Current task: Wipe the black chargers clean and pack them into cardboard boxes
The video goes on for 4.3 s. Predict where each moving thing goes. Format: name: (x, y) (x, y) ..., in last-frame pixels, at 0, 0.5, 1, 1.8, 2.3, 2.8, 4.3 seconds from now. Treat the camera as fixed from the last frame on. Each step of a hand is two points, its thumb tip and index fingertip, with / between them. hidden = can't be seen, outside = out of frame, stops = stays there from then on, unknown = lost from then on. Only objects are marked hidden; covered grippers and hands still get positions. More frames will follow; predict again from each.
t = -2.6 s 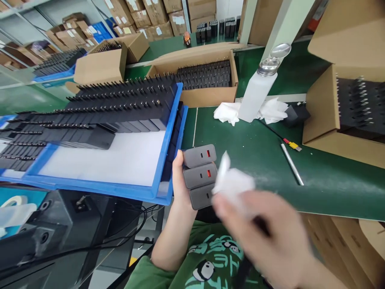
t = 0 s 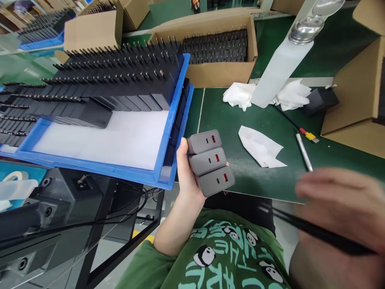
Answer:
stack of three black chargers: (208, 161) (207, 163) (208, 163) (202, 160) (204, 158) (205, 157) (202, 170)
white wiping cloth: (260, 148) (260, 148) (260, 148) (280, 149) (238, 165) (232, 167) (276, 156)
black tweezers: hidden (262, 258) (267, 262) (290, 182) (297, 158) stops
left hand: (183, 135)/(211, 143) (178, 137)/(211, 147) (178, 138)/(210, 147) (181, 137)/(202, 139) unknown

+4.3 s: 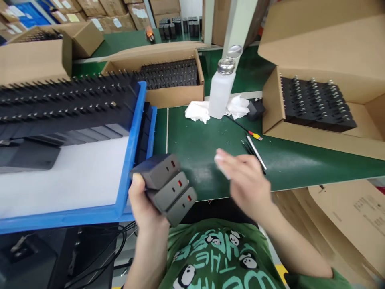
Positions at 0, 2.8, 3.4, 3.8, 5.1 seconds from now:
stack of three black chargers: (167, 189) (106, 233) (180, 190) (206, 175) outside
white wiping cloth: (220, 163) (166, 124) (291, 187) (359, 227) (314, 158)
left hand: (143, 173)/(164, 163) (111, 222)/(80, 190) unknown
right hand: (239, 178)/(215, 166) (166, 134)/(168, 124) (276, 194)/(284, 185) (348, 219)/(358, 218) (384, 147)/outside

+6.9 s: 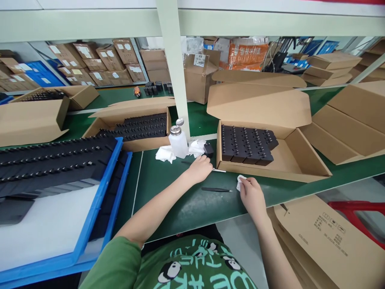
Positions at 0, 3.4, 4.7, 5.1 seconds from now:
white wiping cloth: (241, 183) (310, 216) hidden hidden
silver craft knife: (217, 170) (164, 179) stops
short cable with red and yellow plug: (189, 164) (172, 178) stops
left hand: (213, 175)/(212, 168) (163, 192)/(166, 182) (167, 211)/(168, 198) outside
right hand: (241, 182)/(239, 180) (293, 211)/(291, 205) unknown

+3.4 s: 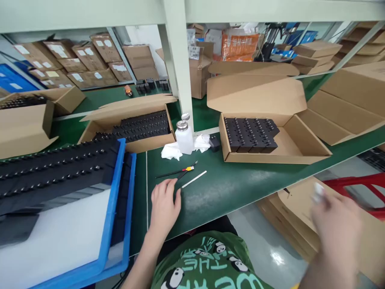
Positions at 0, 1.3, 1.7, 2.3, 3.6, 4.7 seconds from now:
white wiping cloth: (318, 193) hidden hidden hidden (215, 170) (218, 172)
row of six black chargers: (16, 227) (16, 227) (16, 227) (9, 224) (194, 204) (190, 209)
left hand: (177, 190)/(178, 180) (188, 206)/(185, 194) outside outside (187, 232)/(174, 193) (152, 232)/(154, 199)

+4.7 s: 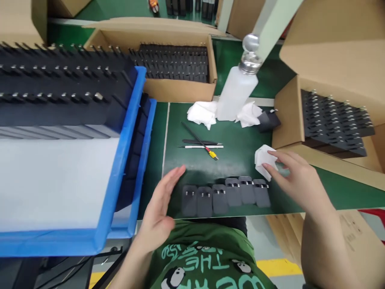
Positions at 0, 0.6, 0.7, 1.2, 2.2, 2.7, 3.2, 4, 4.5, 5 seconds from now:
white wiping cloth: (265, 161) (274, 160) (275, 160) (278, 151) hidden (181, 67) (305, 53) (261, 66) (258, 66) (257, 63)
left hand: (173, 219)/(177, 170) (175, 194)/(174, 177) (175, 193)/(172, 178) (173, 195)/(172, 182) (169, 203)/(172, 188) (165, 203)/(168, 189) unknown
right hand: (268, 163)/(267, 154) (282, 153)/(271, 153) (284, 152)/(272, 153) (277, 146)/(277, 140) unknown

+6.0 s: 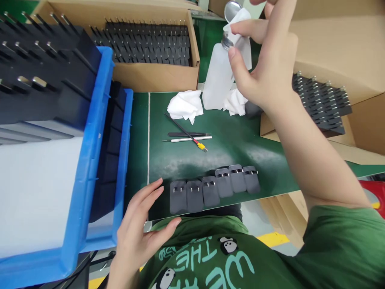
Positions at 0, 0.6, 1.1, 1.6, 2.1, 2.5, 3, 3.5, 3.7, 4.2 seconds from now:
white wiping cloth: (241, 34) (246, 29) (263, 187) (239, 185) (231, 186) (206, 201) (229, 181) (261, 132) (169, 181) (203, 176)
left hand: (174, 211)/(163, 188) (196, 209)/(189, 175) (198, 196)/(199, 173) (200, 198)/(192, 167) (199, 198)/(195, 171) (195, 195)/(193, 169) (199, 198)/(194, 170) (236, 247)/(240, 223) (243, 213)/(256, 202) (236, 207)/(256, 192)
right hand: (232, 48)/(235, 21) (245, 34)/outside (259, 208)/(277, 194) (234, 201)/(239, 181) (229, 209)/(218, 185) (216, 228)/(197, 209) (228, 196)/(222, 177) (263, 145)/(255, 121) (176, 172)/(164, 188) (208, 173)/(205, 191)

